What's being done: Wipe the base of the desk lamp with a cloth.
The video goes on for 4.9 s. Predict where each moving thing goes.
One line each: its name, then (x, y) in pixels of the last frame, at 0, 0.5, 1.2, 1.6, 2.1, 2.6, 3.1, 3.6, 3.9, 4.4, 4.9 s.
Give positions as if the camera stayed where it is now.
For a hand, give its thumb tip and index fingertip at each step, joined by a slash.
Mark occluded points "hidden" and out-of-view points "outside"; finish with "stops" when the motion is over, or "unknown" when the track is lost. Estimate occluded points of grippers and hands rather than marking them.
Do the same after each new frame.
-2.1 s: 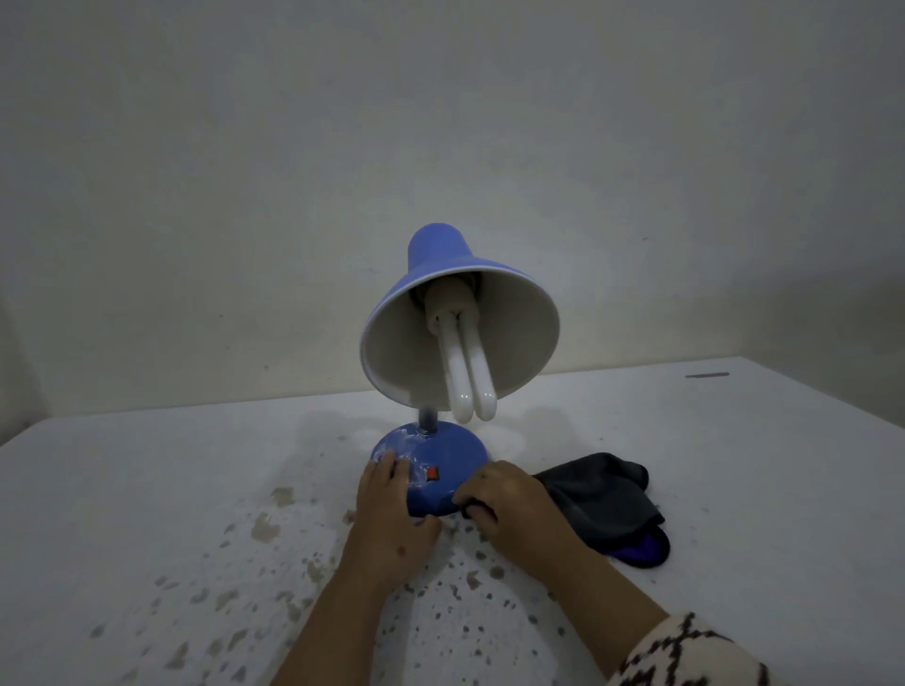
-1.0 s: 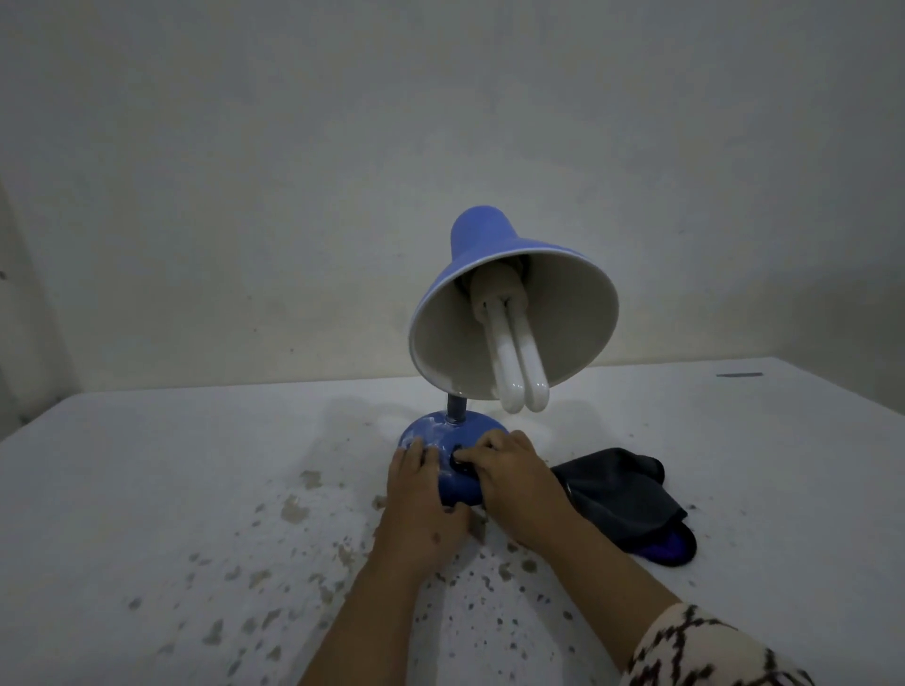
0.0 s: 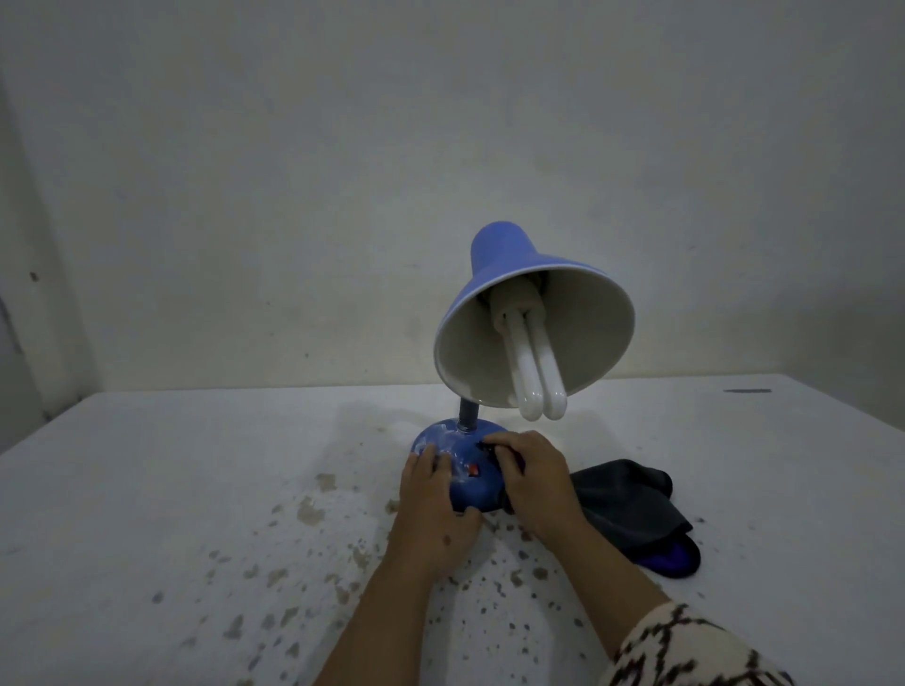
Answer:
dark grey and purple cloth: (622, 511) (622, 508) (624, 507) (627, 500) (625, 504) (626, 503) (623, 500) (621, 491) (622, 491) (620, 491) (623, 498)
right hand: (499, 442)/(483, 435) (479, 475)/(455, 455) (483, 455)/(472, 448) (508, 450)/(480, 449) (496, 458)/(472, 462) (495, 458)/(470, 451) (471, 437)/(467, 438) (486, 449)/(469, 451) (467, 436)/(455, 435) (517, 460)/(494, 455) (512, 473)/(492, 455)

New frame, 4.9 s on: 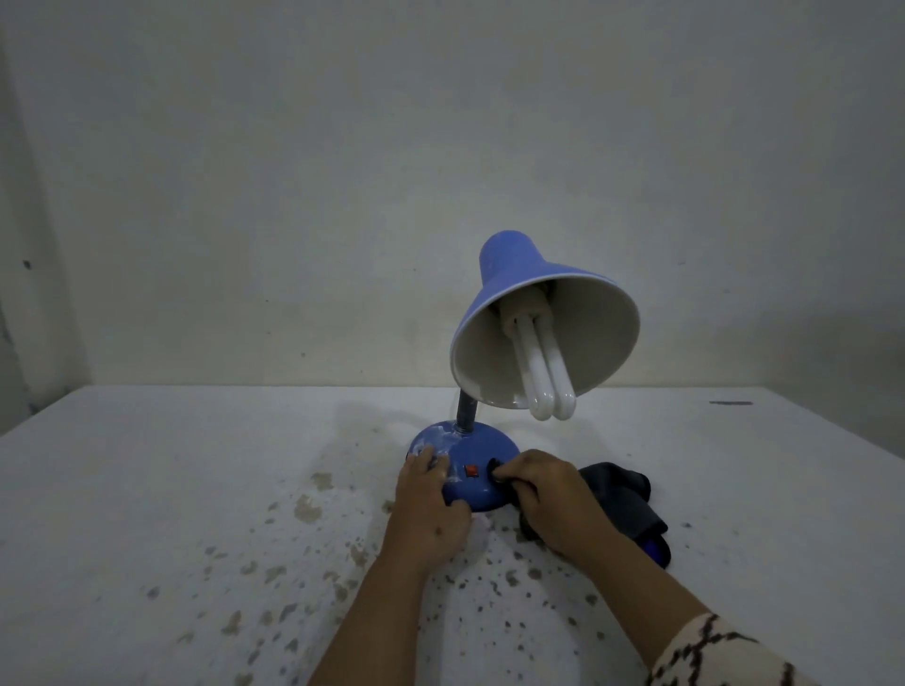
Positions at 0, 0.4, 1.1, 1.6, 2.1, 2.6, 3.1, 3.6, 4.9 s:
dark grey and purple cloth: (615, 502) (618, 503) (619, 492) (619, 497) (591, 504) (515, 530) (424, 607) (386, 555) (372, 593)
left hand: (455, 490)/(440, 439) (456, 490)/(438, 441) (456, 490)/(437, 439) (457, 492)/(438, 441) (457, 490)/(446, 460) (460, 487)/(444, 460) (372, 458)/(388, 440) (392, 463)/(407, 451) (466, 493)/(462, 439)
right hand: (509, 476)/(489, 458) (514, 473)/(497, 461) (487, 436)/(490, 438) (506, 456)/(487, 451) (474, 477)/(453, 460) (526, 482)/(518, 471) (404, 561)/(393, 524) (449, 478)/(438, 467) (491, 480)/(487, 441)

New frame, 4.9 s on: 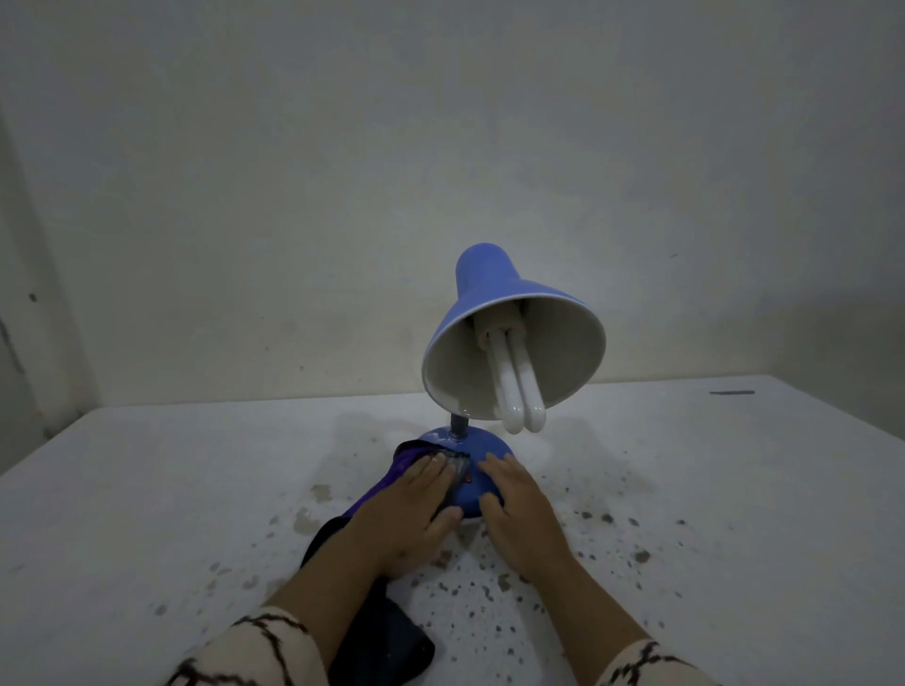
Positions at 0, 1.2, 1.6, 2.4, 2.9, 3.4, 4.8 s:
dark grey and purple cloth: (371, 601) (351, 539) (391, 548) (393, 542) (354, 527) (355, 532) (352, 575)
left hand: (459, 501)/(455, 446) (457, 514)/(443, 447) (444, 458)/(438, 421) (443, 435)/(455, 428) (457, 480)/(465, 436) (450, 471)/(450, 435) (508, 512)/(471, 466)
right hand: (484, 486)/(481, 447) (489, 488)/(479, 456) (486, 485)/(473, 456) (489, 481)/(476, 454) (491, 489)/(480, 452) (499, 496)/(484, 454) (505, 479)/(487, 448)

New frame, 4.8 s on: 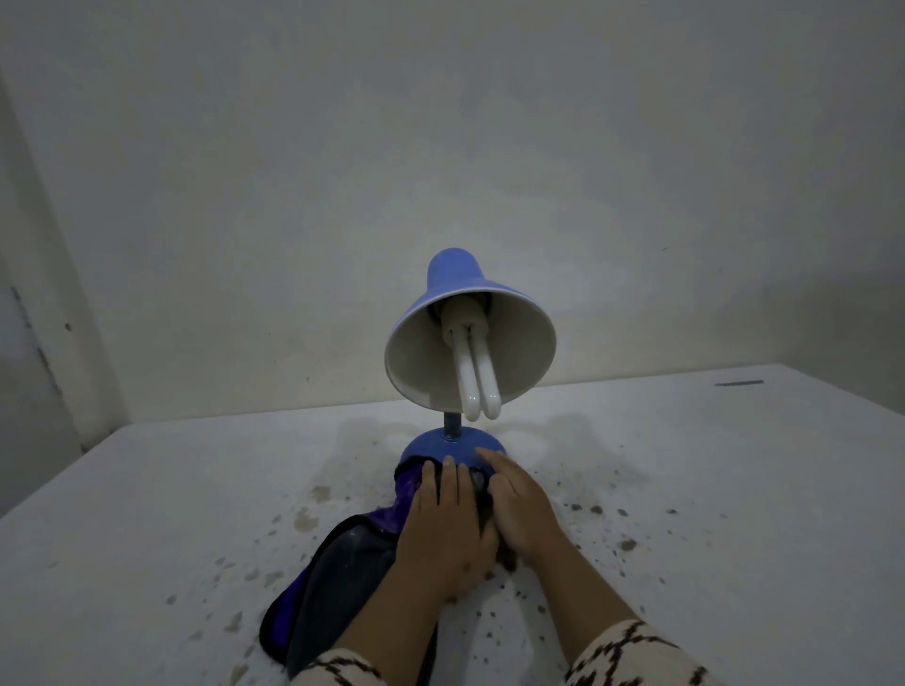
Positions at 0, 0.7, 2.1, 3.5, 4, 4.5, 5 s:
dark grey and purple cloth: (346, 569) (390, 586) (412, 548) (369, 536) (400, 563) (359, 567) (379, 567)
left hand: (493, 505)/(463, 463) (469, 517)/(445, 453) (466, 457)/(437, 426) (447, 457)/(441, 435) (450, 467)/(441, 439) (467, 518)/(449, 453) (499, 535)/(502, 488)

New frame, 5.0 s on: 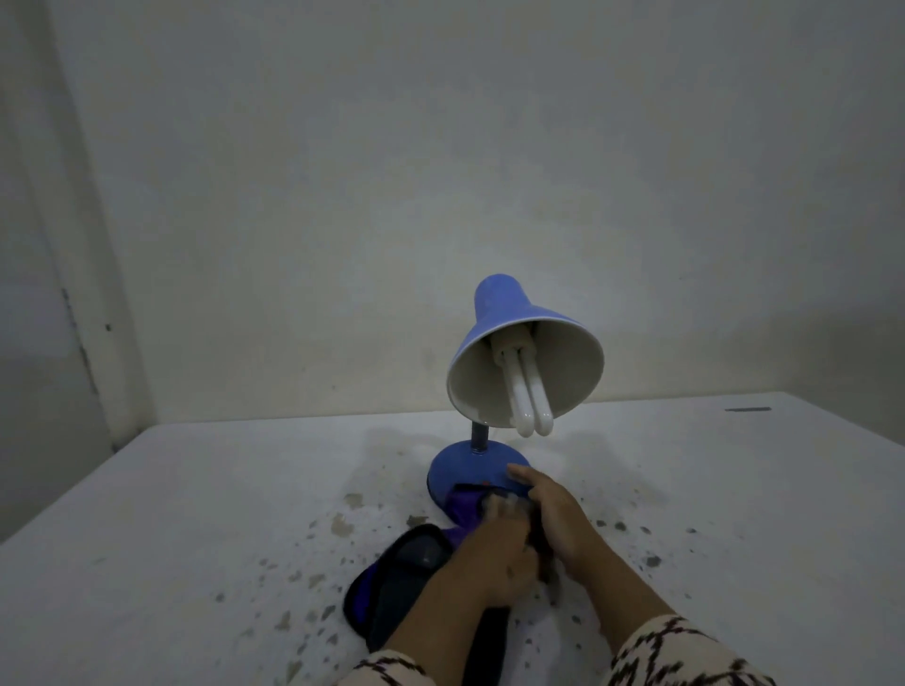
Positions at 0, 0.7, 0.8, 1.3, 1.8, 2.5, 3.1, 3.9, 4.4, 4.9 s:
dark grey and purple cloth: (417, 573) (589, 578) (610, 587) (569, 588) (550, 590) (556, 615) (569, 603) (569, 587) (569, 591) (572, 596)
left hand: (534, 547)/(533, 501) (575, 474)/(590, 479) (588, 465)/(615, 473) (495, 471)/(483, 444) (467, 503)/(440, 454) (473, 510)/(442, 454) stops
right hand: (530, 481)/(505, 468) (588, 464)/(577, 486) (589, 466)/(569, 481) (594, 461)/(586, 448) (514, 470)/(502, 463) (505, 501)/(475, 466) (564, 500)/(539, 486) (558, 473)/(553, 486) (541, 475)/(528, 463) (526, 512)/(515, 506)

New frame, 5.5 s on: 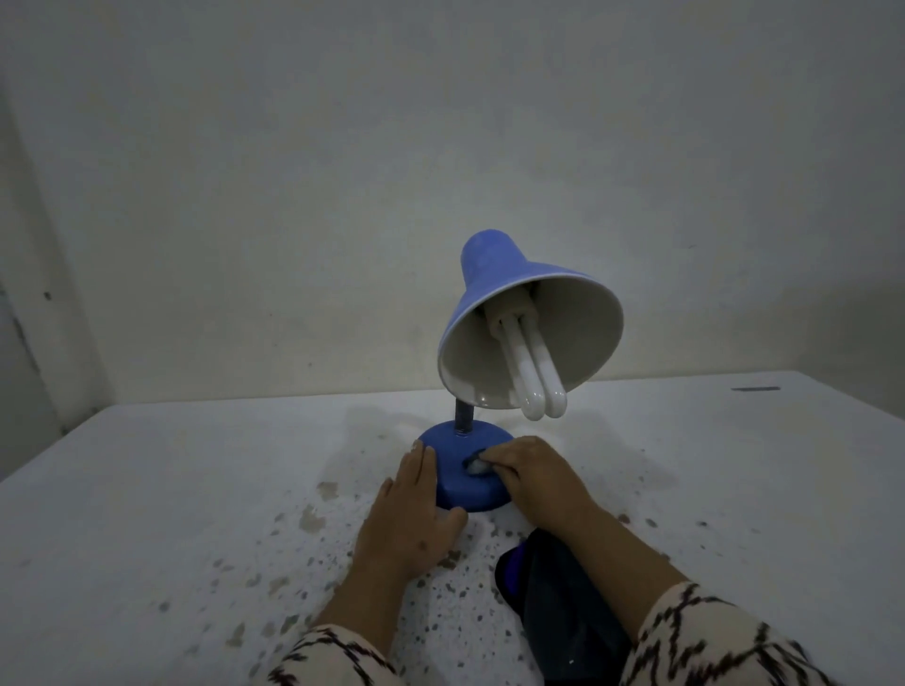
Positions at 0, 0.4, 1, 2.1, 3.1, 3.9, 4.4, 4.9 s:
dark grey and purple cloth: (559, 591) (564, 586) (557, 582) (550, 581) (541, 577) (551, 580) (558, 578) (566, 574)
right hand: (486, 465)/(466, 461) (519, 480)/(484, 474) (467, 455)/(450, 443) (468, 457)/(462, 431) (461, 453)/(441, 434) (477, 473)/(438, 459) (503, 482)/(467, 469) (539, 480)/(507, 453)

